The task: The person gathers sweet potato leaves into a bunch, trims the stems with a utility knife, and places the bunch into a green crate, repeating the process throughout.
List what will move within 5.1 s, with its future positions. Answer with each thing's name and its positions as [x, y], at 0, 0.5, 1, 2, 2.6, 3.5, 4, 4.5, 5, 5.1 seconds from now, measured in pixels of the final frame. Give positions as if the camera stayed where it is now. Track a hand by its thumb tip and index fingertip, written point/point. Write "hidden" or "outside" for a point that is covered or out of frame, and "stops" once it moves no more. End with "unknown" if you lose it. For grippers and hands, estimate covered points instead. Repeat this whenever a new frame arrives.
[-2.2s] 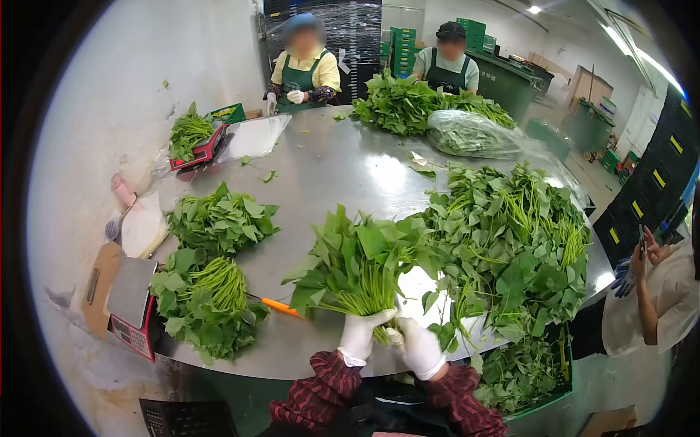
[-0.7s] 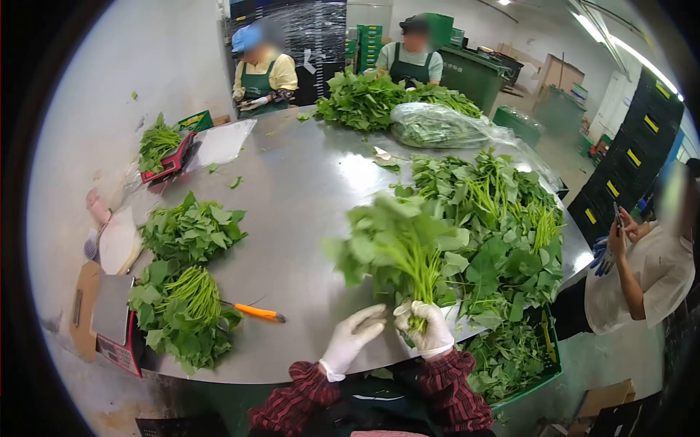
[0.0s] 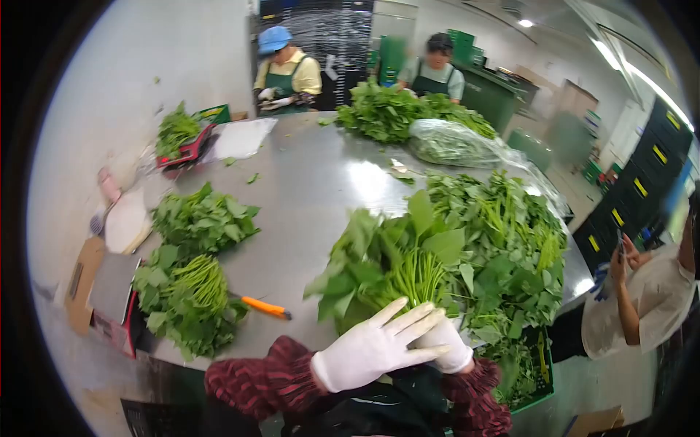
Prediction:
bunch of sweet potato leaves: [394, 271] [278, 370] [272, 363] [460, 377] [463, 384] [489, 402] [478, 406] [471, 401] [460, 389] [454, 383]
orange utility knife: [262, 307] [262, 307] [279, 304] [481, 373] [485, 394] [475, 385] [475, 376] [468, 376] [466, 374] [475, 375]
left hand: [414, 354]/[446, 342] [302, 375]/[310, 347] [276, 340]/[276, 336] [476, 365]/[477, 352] [476, 374]/[483, 362] [500, 385]/[499, 381] [488, 390]/[489, 383] [478, 383]/[476, 381] [463, 369]/[469, 355] [458, 362]/[465, 349]
right hand: [407, 334]/[408, 307] [332, 327]/[332, 315] [284, 306]/[293, 302] [484, 370]/[487, 370] [495, 386]/[494, 390] [480, 383]/[480, 389] [482, 376]/[483, 381] [474, 377]/[478, 382] [472, 377]/[476, 380] [482, 370]/[483, 376]

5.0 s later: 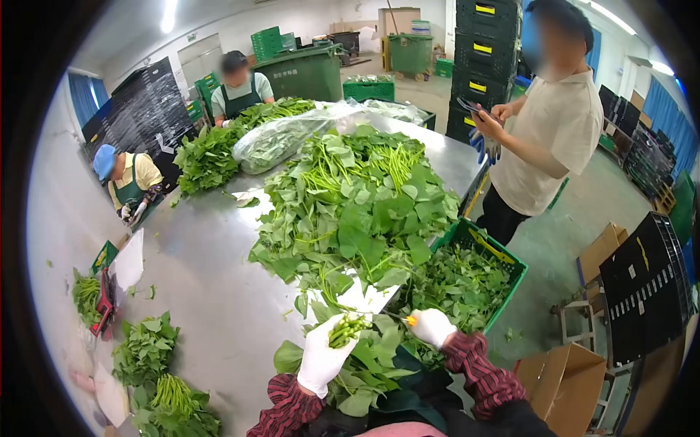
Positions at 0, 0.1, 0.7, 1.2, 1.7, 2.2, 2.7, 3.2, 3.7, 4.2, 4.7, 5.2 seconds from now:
bunch of sweet potato leaves: [359, 358] [353, 355] [238, 316] [192, 347] [221, 344] [246, 370] [160, 305] [157, 277] stops
orange utility knife: [411, 320] [412, 319] [373, 304] [278, 309] [303, 312] [303, 312] [303, 312] [303, 312] [303, 312] [301, 313] [237, 333] [219, 347]
bunch of sweet potato leaves: hidden hidden hidden hidden hidden hidden hidden hidden hidden [328, 291] [337, 294] [343, 287]
left hand: [356, 336]/[352, 320] [351, 332]/[348, 317] [271, 338]/[271, 321] [227, 363]/[224, 352] [253, 355]/[250, 346] [260, 387]/[258, 350] [169, 299]/[167, 270] [172, 268]/[163, 254] [172, 241]/[174, 237] [301, 321]/[306, 309] [239, 337]/[240, 324] [352, 298]/[358, 301]
right hand: [404, 325]/[413, 324] [394, 319]/[405, 321] [342, 314]/[360, 312] [241, 329]/[255, 327] [263, 366]/[261, 368] [281, 373]/[267, 367] [284, 350]/[286, 347] [302, 357]/[309, 358] [291, 354]/[300, 354] [349, 312]/[355, 309] [344, 314]/[352, 310] [375, 315]/[379, 315]

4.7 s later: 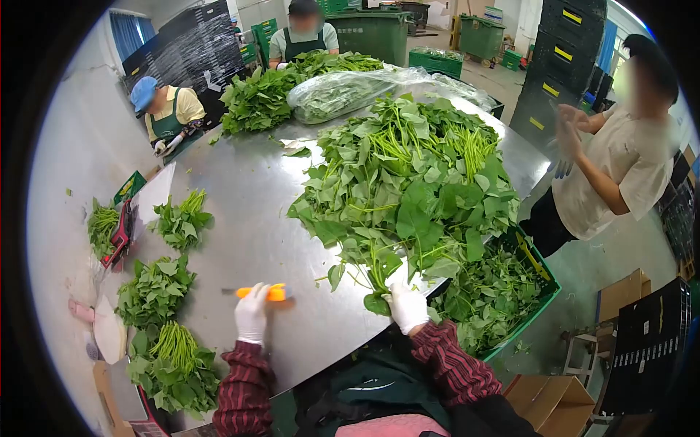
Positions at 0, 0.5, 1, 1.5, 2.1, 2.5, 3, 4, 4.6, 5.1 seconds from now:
orange utility knife: [260, 293] [236, 304] stops
bunch of sweet potato leaves: [381, 273] [393, 271] [408, 276] [398, 278] [337, 263] [290, 274] [310, 267] [358, 280] [350, 277] [342, 278]
handful of loose sweet potato stems: hidden hidden hidden hidden hidden hidden hidden [472, 167] [481, 176] [498, 208]
left hand: [263, 300]/[267, 287] [403, 286]/[407, 289] [413, 302]/[417, 303] [402, 299]/[410, 308] [344, 279]/[353, 288] [300, 285]/[315, 284] [329, 296]/[334, 298] [368, 319]/[367, 322] [361, 315]/[362, 321] [360, 316]/[361, 320]
right hand: [384, 297]/[393, 294] [420, 307]/[424, 308] [427, 311]/[424, 305] [427, 309]/[427, 322] [414, 284]/[425, 250] [470, 280]/[479, 281] [350, 281]/[357, 251] [442, 238]/[456, 246] [480, 182]/[490, 184] [505, 212]/[503, 208]

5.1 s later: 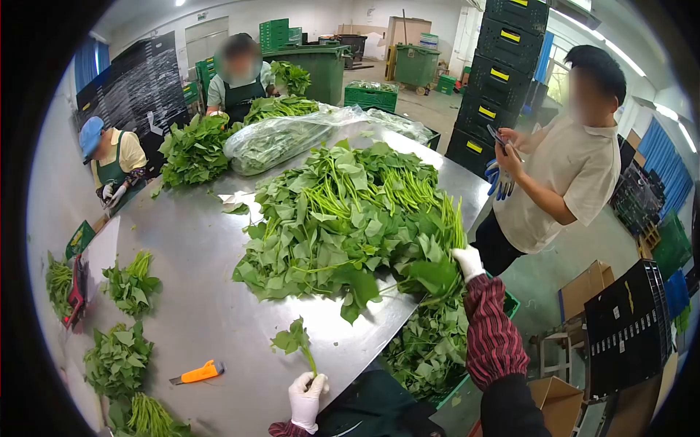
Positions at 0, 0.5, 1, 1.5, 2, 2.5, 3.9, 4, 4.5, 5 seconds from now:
bunch of sweet potato leaves: [297, 343] [306, 339] [223, 351] [209, 365] [211, 361] [272, 330] [220, 329] [191, 341] [209, 352] [272, 336]
handful of loose sweet potato stems: [444, 249] [444, 260] [372, 270] [237, 359] [271, 355] stops
left hand: [322, 377]/[325, 381] [329, 373]/[332, 378] [262, 374]/[270, 377] [243, 380]/[251, 380] [254, 373]/[256, 373] [300, 360]/[305, 353] [247, 376]/[260, 378] [219, 377]/[228, 376] [251, 381]/[251, 378] [315, 367]/[316, 361]
right hand: [451, 250]/[449, 246] [438, 259]/[449, 260] [395, 266]/[388, 257] [280, 319]/[298, 305] [319, 341]/[328, 344] [328, 371]/[328, 368] [397, 317]/[389, 321] [435, 300]/[441, 307] [314, 357]/[334, 361] [333, 371]/[336, 380]

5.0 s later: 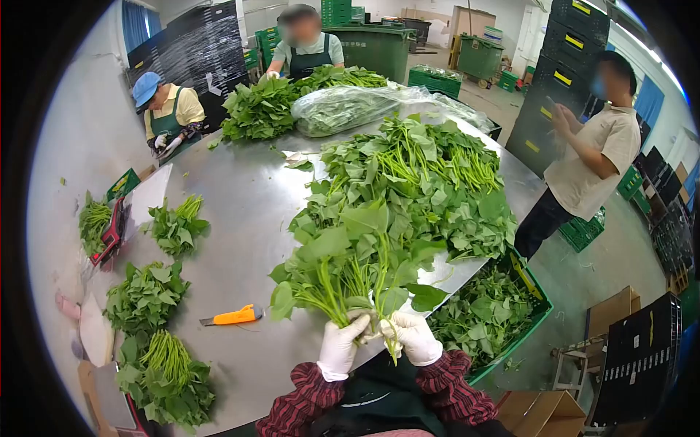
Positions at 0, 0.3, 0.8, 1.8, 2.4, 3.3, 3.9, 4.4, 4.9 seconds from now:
bunch of sweet potato leaves: [328, 282] [335, 282] [343, 289] [300, 290] [300, 300] [286, 293] [238, 303] [255, 296] [295, 288]
left hand: [365, 318]/[367, 313] [367, 323]/[369, 316] [374, 329]/[374, 325] [339, 320]/[336, 317] [326, 331]/[339, 341] [317, 324]/[329, 325] [267, 317]/[283, 325] [287, 323]/[292, 316] [335, 322]/[336, 312]
right hand: [384, 323]/[383, 334] [392, 315]/[377, 323] [377, 319]/[378, 319] [491, 293]/[500, 295] [353, 352]/[360, 360] [337, 346]/[342, 343] [434, 294]/[435, 310] [358, 314]/[377, 313] [349, 326]/[365, 330]

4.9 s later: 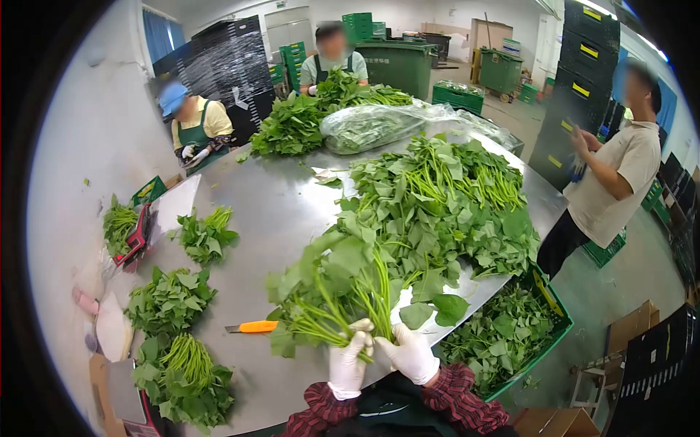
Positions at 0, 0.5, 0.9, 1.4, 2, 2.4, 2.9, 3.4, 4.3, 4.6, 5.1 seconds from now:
bunch of sweet potato leaves: [326, 300] [338, 304] [348, 304] [297, 307] [268, 319] [278, 318] [318, 315] [273, 319] [282, 321] [263, 325] [274, 325]
left hand: [363, 334]/[364, 324] [364, 333]/[369, 325] [372, 340]/[375, 328] [320, 329]/[327, 321] [298, 332]/[299, 326] [314, 334]/[315, 329] [346, 340]/[351, 339] [303, 333]/[309, 329] [301, 332]/[311, 334] [290, 334]/[297, 328] [317, 336]/[312, 332]
right hand: [376, 338]/[391, 342] [436, 318]/[432, 317] [383, 335]/[384, 334] [471, 300]/[484, 300] [369, 324]/[391, 333] [380, 316]/[387, 321] [357, 354]/[365, 355] [383, 311]/[396, 317] [404, 313]/[407, 314] [389, 314]/[398, 313] [372, 316]/[375, 324]

